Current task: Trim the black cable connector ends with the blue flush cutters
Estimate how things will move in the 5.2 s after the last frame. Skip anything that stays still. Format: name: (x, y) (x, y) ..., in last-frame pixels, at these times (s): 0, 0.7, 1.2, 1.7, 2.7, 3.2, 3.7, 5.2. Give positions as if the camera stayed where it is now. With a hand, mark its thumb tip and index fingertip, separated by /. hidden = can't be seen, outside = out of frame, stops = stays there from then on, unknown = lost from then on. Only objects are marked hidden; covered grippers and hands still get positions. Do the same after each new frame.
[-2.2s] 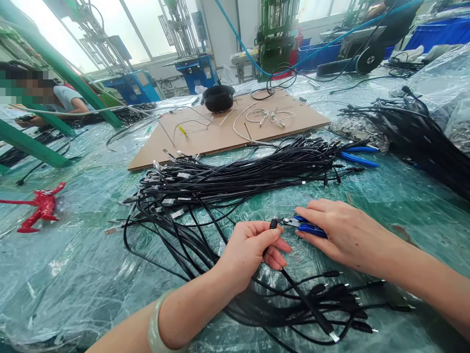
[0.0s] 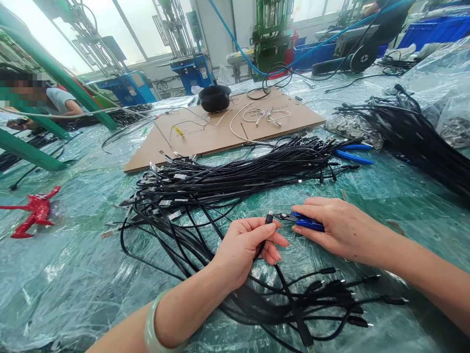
blue flush cutters: (301, 220) (301, 219) (300, 220) (300, 220) (300, 220) (308, 209) (306, 213) (297, 220)
right hand: (295, 225)/(291, 217) (297, 226)/(292, 218) (297, 225)/(294, 216) (298, 225)/(294, 219) (298, 224)/(297, 220) (298, 213)/(298, 216) (298, 219)/(294, 214) (301, 223)/(293, 214)

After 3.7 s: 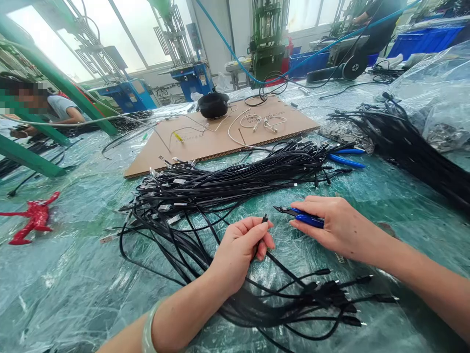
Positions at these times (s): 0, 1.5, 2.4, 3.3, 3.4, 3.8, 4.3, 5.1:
blue flush cutters: (301, 216) (293, 222) stops

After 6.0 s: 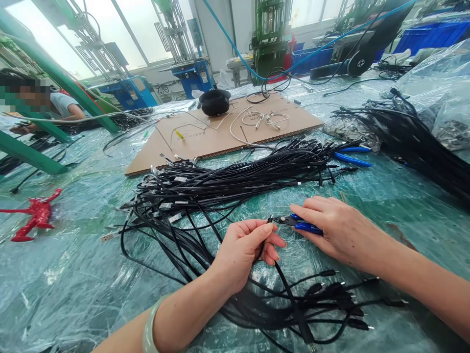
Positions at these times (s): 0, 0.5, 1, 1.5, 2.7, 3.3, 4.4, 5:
left hand: (279, 223)/(283, 232) (280, 223)/(278, 233) (278, 223)/(276, 233) (277, 224)/(274, 233) (278, 224)/(273, 232) (278, 222)/(273, 231) (277, 221)/(276, 233) (278, 220)/(279, 229)
right hand: (300, 226)/(293, 218) (299, 225)/(295, 217) (299, 227)/(294, 218) (295, 229)/(291, 223) (291, 230)/(289, 224) (294, 229)/(290, 221) (291, 230)/(287, 229) (295, 226)/(290, 220)

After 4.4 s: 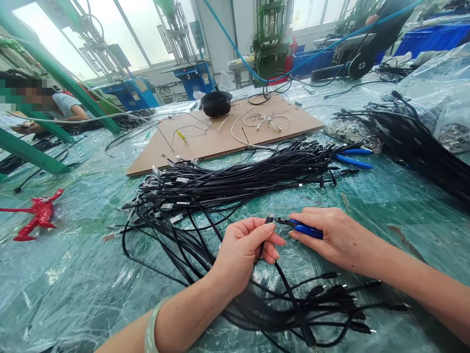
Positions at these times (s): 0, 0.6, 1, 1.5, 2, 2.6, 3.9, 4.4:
right hand: (292, 232)/(289, 230) (296, 228)/(291, 222) (303, 223)/(295, 217) (303, 225)/(294, 218) (302, 227)/(293, 218) (300, 228)/(293, 222) (296, 229)/(293, 224) (296, 229)/(291, 223)

